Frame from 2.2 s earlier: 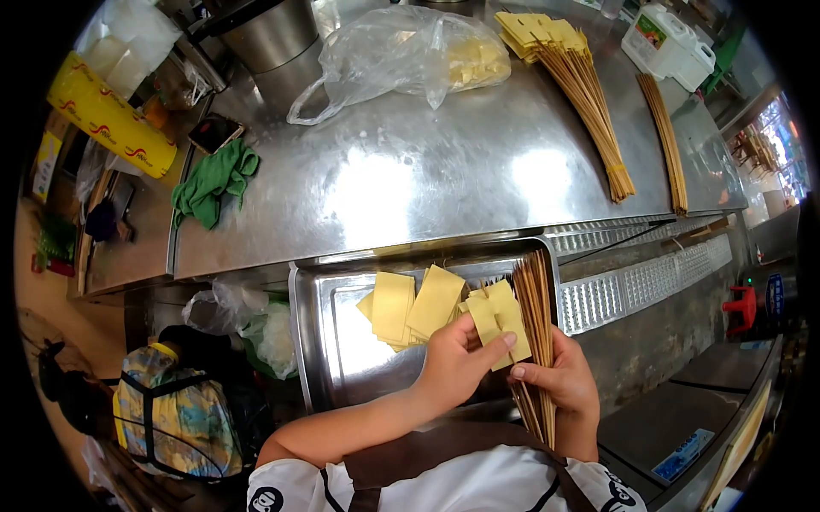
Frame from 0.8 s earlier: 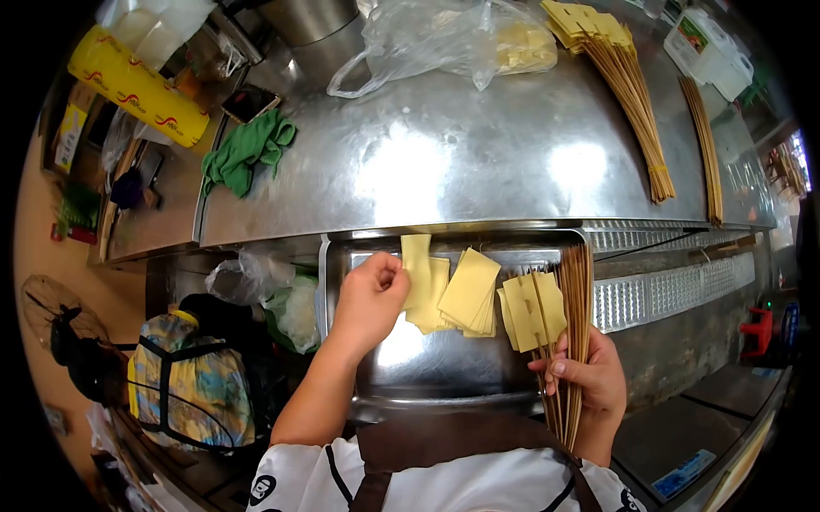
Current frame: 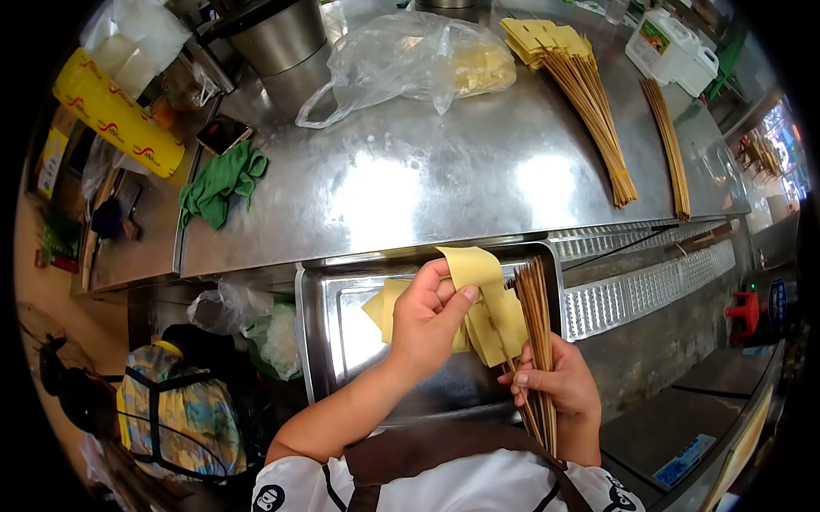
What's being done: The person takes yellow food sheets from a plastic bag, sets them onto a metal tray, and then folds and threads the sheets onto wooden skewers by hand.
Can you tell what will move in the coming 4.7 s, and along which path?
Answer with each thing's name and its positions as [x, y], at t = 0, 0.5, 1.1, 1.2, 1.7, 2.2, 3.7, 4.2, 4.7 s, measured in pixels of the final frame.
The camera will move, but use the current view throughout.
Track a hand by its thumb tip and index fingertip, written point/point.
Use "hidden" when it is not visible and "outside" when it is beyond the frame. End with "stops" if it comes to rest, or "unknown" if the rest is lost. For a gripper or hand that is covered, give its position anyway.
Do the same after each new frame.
bundle of wooden skewers: [538, 348] [538, 347] [538, 347] [538, 347] [536, 345] [537, 344] [556, 346] [548, 343] [547, 344]
yellow food sheet: [477, 275] [483, 286] [483, 289] [483, 289] [498, 316] [493, 310] [521, 321] [514, 318] [513, 319]
yellow food sheet: [436, 298] [436, 298] [436, 298] [436, 298] [436, 298] [436, 298] [436, 298] [436, 298] [450, 288]
left hand: [470, 289]/[468, 265] [471, 294]/[454, 251] [473, 296]/[470, 272] [466, 285]/[465, 265] [477, 313]/[480, 299] [478, 306]/[476, 288] [521, 330]/[515, 299] [427, 316]/[415, 295] [456, 320]/[441, 306]

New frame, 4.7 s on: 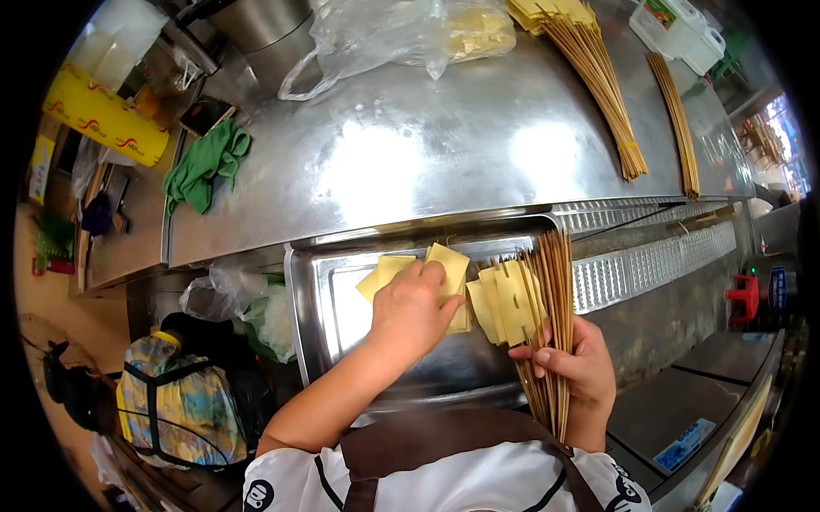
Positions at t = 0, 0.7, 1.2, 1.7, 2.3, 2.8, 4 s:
yellow food sheet: [447, 269] [434, 270] [463, 244] [478, 258] [492, 276] [487, 277] [507, 301]
left hand: [455, 300]/[439, 285] [422, 274]/[420, 274] [444, 245]/[454, 232] [464, 286]/[469, 254] [481, 284]/[480, 258] [466, 265]/[462, 241] [502, 331]/[478, 275]
right hand: [538, 352]/[546, 338] [533, 357]/[541, 341] [522, 365]/[537, 348] stops

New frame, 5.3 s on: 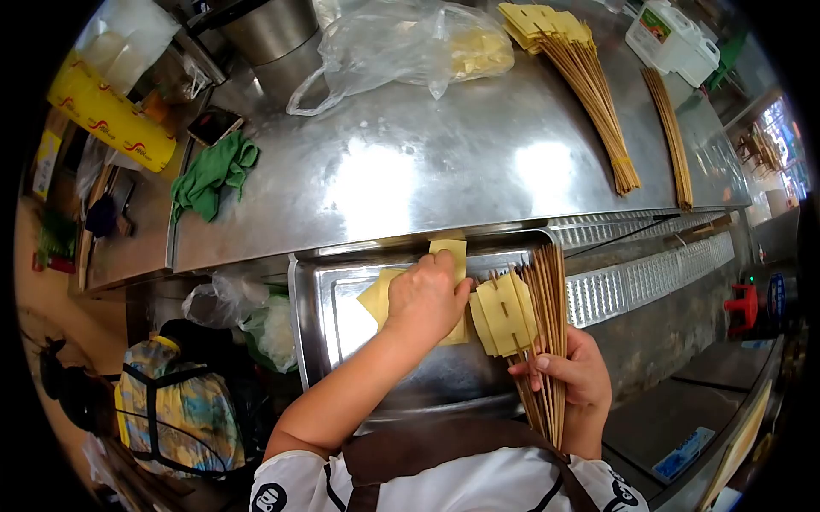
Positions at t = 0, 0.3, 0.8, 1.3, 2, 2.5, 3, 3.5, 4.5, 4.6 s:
yellow food sheet: [448, 261] [448, 265] [446, 273] [420, 281] [414, 295] [412, 281] [453, 264] [473, 272] [477, 284] [478, 282]
yellow food sheet: hidden hidden hidden [434, 278] [407, 278] [419, 254] stops
left hand: [468, 282]/[446, 274] [453, 280]/[441, 277] [450, 279]/[439, 284] [403, 284]/[391, 260] [406, 295]/[399, 293] [394, 290]/[391, 285] [444, 266]/[448, 250] [469, 298]/[467, 267] [461, 273]/[464, 253] [463, 275]/[467, 256]
right hand: [537, 358]/[536, 344] [534, 359]/[536, 344] [528, 360]/[532, 345] [525, 361]/[530, 349] [523, 361]/[529, 348] [520, 363]/[523, 348] stops

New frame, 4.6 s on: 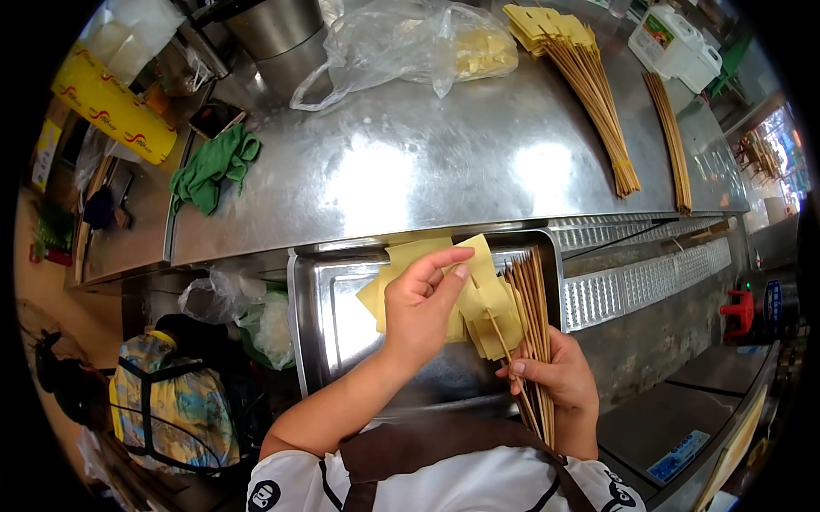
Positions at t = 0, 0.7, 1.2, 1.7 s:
yellow food sheet: [480, 279] [492, 302] [498, 309] [502, 315]
left hand: [464, 272]/[468, 254] [475, 294]/[470, 267] [499, 341]/[476, 286] [506, 354]/[517, 334]
right hand: [514, 363]/[522, 350] [516, 362]/[520, 346] [521, 359]/[521, 336] [521, 357]/[522, 328]

